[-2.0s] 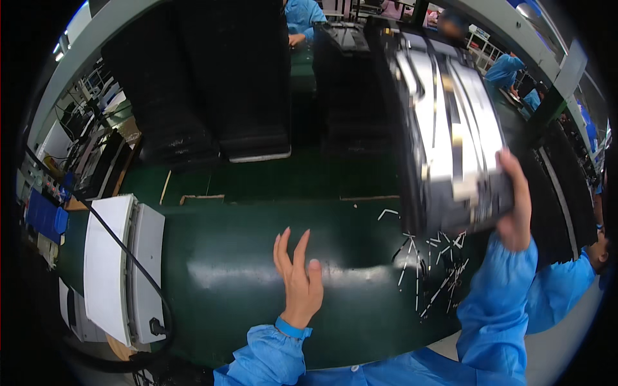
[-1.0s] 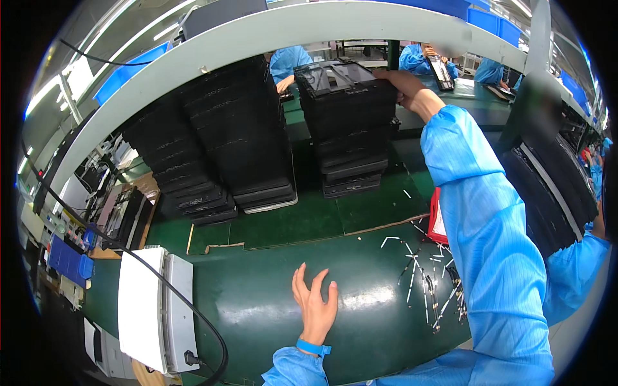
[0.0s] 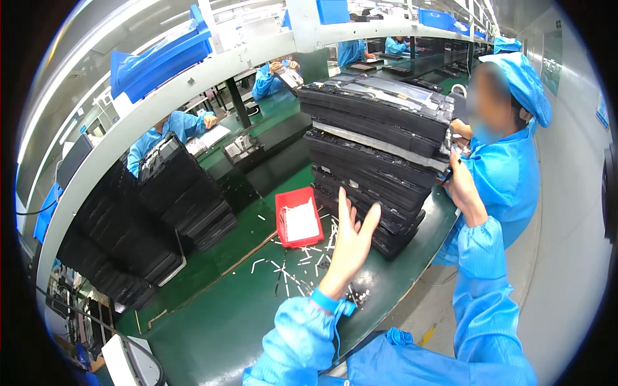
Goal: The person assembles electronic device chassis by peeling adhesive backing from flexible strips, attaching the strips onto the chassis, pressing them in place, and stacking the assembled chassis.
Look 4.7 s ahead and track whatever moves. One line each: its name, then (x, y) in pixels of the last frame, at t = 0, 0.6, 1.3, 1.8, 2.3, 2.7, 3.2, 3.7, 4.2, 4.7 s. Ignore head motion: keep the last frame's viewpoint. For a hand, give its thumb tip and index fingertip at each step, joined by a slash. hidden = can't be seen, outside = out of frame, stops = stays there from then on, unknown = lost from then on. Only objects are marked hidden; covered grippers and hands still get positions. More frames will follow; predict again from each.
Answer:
black and silver tablet chassis: (381, 98) (377, 93) (367, 115) (280, 208) (227, 343) (231, 347) (245, 354) (239, 343) stops
slim black pry tool: (449, 172) (450, 140) (458, 188) (394, 279) (323, 346) (313, 354) hidden hidden hidden hidden
left hand: (376, 207)/(340, 190) (371, 118)/(341, 154) (312, 140)/(321, 150) (205, 255)/(239, 244) (207, 381)/(212, 368) outside outside outside (360, 377)/(364, 370) outside
right hand: (453, 149)/(438, 147) (454, 139)/(442, 132) (472, 159)/(450, 146) (419, 265)/(392, 228) (308, 341)/(293, 342) (295, 352)/(279, 336) (324, 304)/(332, 302) (336, 306)/(340, 308) outside outside

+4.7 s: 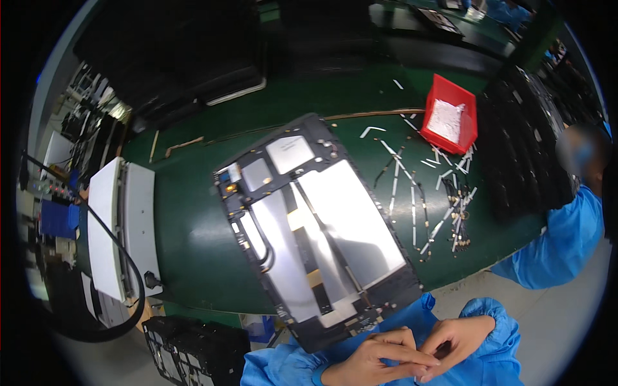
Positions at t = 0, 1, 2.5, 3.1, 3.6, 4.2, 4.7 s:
thin black flex strip: hidden hidden (337, 252) (320, 289) (301, 262) (285, 362) (293, 343)
slim black pry tool: hidden hidden (319, 319) (318, 322) (313, 322) (306, 346) hidden
left hand: (421, 373)/(432, 358) outside (292, 322)/(287, 314) (299, 321)/(292, 312) (301, 319)/(286, 315) (292, 326)/(282, 317) (306, 352)/(299, 338)
right hand: (428, 378)/(417, 376) outside (312, 321)/(314, 312) (313, 332)/(313, 315) (316, 330)/(304, 311) (293, 348)/(289, 328) (288, 338)/(288, 322)

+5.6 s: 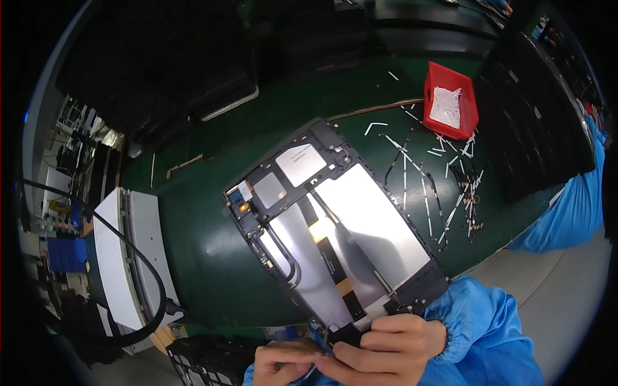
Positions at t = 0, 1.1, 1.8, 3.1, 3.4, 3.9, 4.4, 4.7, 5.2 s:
black and silver tablet chassis: (333, 232) (333, 232) (333, 232) (333, 232) (333, 232) (333, 232) (338, 208) (344, 48) outside
thin black flex strip: (313, 369) (303, 338) (321, 325) (324, 273) (317, 271) (317, 271) (342, 263) (324, 65) hidden
left hand: (307, 362)/(315, 350) (329, 311)/(317, 302) (323, 307)/(313, 295) (283, 350)/(321, 286) (280, 330)/(313, 248) (277, 304)/(247, 241) (305, 321)/(258, 262) (241, 289)/(218, 257) (280, 279)/(266, 264)
right hand: (347, 367)/(330, 363) (362, 337)/(349, 335) (360, 332)/(339, 324) (365, 336)/(345, 324) (357, 335)/(341, 301) (386, 358)/(366, 307) (441, 240)/(428, 206) (417, 35)/(405, 43) outside

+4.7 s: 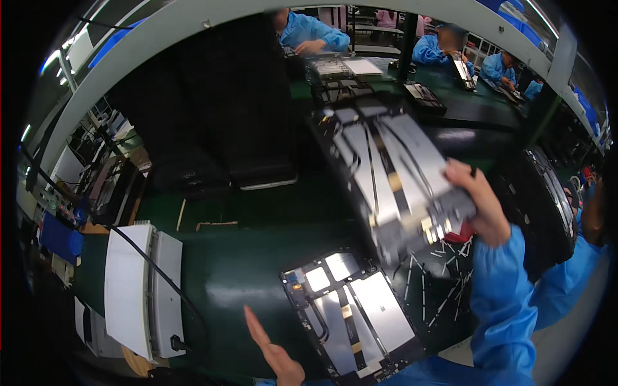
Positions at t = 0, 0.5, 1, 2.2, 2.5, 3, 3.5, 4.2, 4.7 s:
black and silver tablet chassis: (394, 174) (357, 92) (360, 92) (360, 92) (360, 92) (360, 92) (360, 92) hidden hidden
black and silver tablet chassis: (350, 317) (350, 317) (347, 314) (341, 304) (334, 308) (334, 308) (344, 313) (345, 309) (347, 306)
thin black flex strip: hidden hidden hidden hidden hidden (455, 290) (450, 305) (394, 341) (374, 325)
slim black pry tool: hidden hidden hidden hidden (503, 351) (457, 301) (438, 321) (387, 361) (358, 366)
left hand: (273, 344)/(252, 314) (297, 339)/(286, 325) (304, 335)/(290, 323) (295, 328)/(291, 317) (300, 330)/(282, 319) (282, 333)/(280, 324) (297, 366)/(300, 357) outside (333, 374)/(322, 375)
right hand: (448, 170)/(438, 172) (388, 93)/(390, 98) outside outside (477, 321)/(472, 309) (457, 303)/(460, 303) (450, 317)/(449, 318) (369, 364)/(373, 357) (356, 370)/(355, 359)

